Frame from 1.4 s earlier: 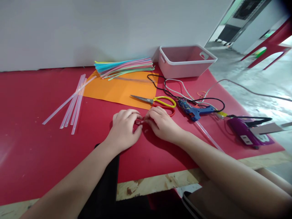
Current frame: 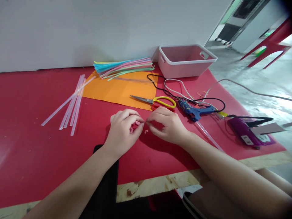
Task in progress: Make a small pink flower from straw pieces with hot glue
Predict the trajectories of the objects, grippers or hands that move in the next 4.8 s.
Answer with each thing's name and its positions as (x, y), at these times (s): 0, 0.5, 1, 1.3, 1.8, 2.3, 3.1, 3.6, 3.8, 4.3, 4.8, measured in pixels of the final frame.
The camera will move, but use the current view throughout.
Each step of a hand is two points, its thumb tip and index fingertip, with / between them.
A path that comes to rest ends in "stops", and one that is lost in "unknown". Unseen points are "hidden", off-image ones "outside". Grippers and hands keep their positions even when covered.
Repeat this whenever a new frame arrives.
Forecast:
short pink craft piece: hidden hidden hidden hidden hidden hidden (139, 124) (141, 123) (144, 124) stops
left hand: (141, 123)/(143, 122) (142, 125)/(142, 126) (141, 124)/(140, 126) (143, 123)/(143, 123) (142, 124)/(141, 128) (140, 122)/(144, 124) (136, 124)/(141, 121) (137, 122)/(138, 123) (142, 124)/(142, 125) (142, 125)/(142, 121) (142, 125)/(142, 126)

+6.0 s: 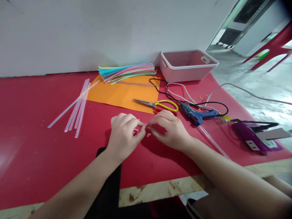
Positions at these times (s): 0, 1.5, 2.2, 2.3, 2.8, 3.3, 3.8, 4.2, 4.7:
short pink craft piece: hidden hidden hidden hidden (139, 122) (147, 126) stops
left hand: (144, 126)/(141, 129) (145, 129)/(144, 129) (145, 128)/(143, 132) (145, 126)/(142, 125) (138, 122)/(136, 123) (145, 126)/(145, 128) (146, 127)/(146, 127) (147, 130)/(144, 134) (145, 128)/(142, 132)
right hand: (150, 129)/(149, 127) (151, 129)/(149, 128) (150, 127)/(153, 131) (150, 125)/(151, 128) (151, 126)/(148, 126) (150, 127)/(148, 127) (152, 125)/(149, 126) (150, 129)/(153, 131) (150, 127)/(150, 128)

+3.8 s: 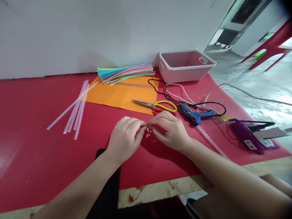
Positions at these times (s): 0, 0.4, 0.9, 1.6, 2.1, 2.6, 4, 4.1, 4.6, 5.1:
left hand: (145, 128)/(145, 128) (146, 130)/(143, 134) (145, 129)/(142, 133) (144, 129)/(141, 134) (127, 116)/(126, 119) (132, 128)/(130, 127) (140, 127)/(142, 123) (146, 131)/(143, 129) (144, 129)/(142, 130) (145, 131)/(142, 133)
right hand: (151, 126)/(148, 127) (149, 129)/(152, 132) (149, 128)/(149, 129) (153, 122)/(152, 124) (155, 124)/(149, 122) (155, 123)/(150, 122) (150, 127)/(147, 127) (150, 129)/(147, 129) (150, 128)/(148, 129) (151, 129)/(152, 133)

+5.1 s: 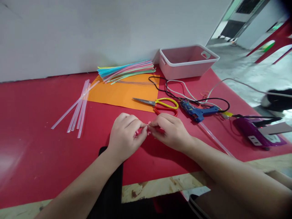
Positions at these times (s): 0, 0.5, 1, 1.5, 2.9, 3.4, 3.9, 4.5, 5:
short pink craft piece: hidden hidden hidden hidden (137, 119) (145, 125) stops
left hand: (146, 128)/(143, 130) (146, 128)/(141, 133) (146, 128)/(141, 134) (145, 127)/(140, 134) (136, 119)/(135, 119) (144, 126)/(144, 123) (147, 129)/(145, 128) (145, 130)/(143, 133) (144, 128)/(140, 136)
right hand: (152, 126)/(153, 130) (150, 128)/(151, 130) (151, 127)/(152, 130) (151, 127)/(149, 128) (153, 121)/(147, 119) (149, 126)/(149, 127) (152, 124)/(148, 125) (151, 128)/(150, 131) (151, 126)/(150, 130)

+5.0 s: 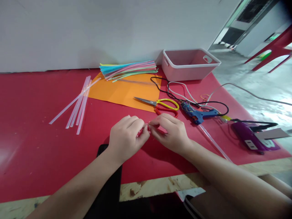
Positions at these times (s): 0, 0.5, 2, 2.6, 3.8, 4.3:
left hand: (145, 127)/(140, 135) (143, 126)/(140, 134) (133, 119)/(135, 121) (135, 118)/(137, 116) (135, 120)/(141, 118) (139, 121)/(139, 121)
right hand: (152, 126)/(151, 129) (152, 124)/(149, 126) (146, 132)/(146, 130) (159, 138)/(157, 137) unknown

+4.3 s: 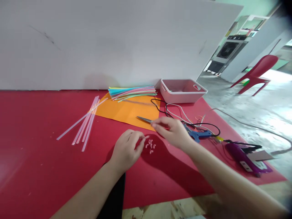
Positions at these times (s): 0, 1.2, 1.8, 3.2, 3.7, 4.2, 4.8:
short pink craft piece: hidden hidden hidden (133, 146) (142, 134) (148, 142) (148, 142)
left hand: (143, 140)/(144, 140) (145, 143)/(144, 144) (146, 142)/(143, 143) (133, 143)/(132, 144) (142, 136)/(142, 131) (147, 144)/(144, 134) (146, 142)/(141, 140)
right hand: (154, 123)/(152, 123) (152, 142)/(150, 144) (153, 142)/(150, 144) (152, 138)/(146, 137) (152, 139)/(148, 136) (151, 141)/(149, 143) (151, 142)/(151, 144)

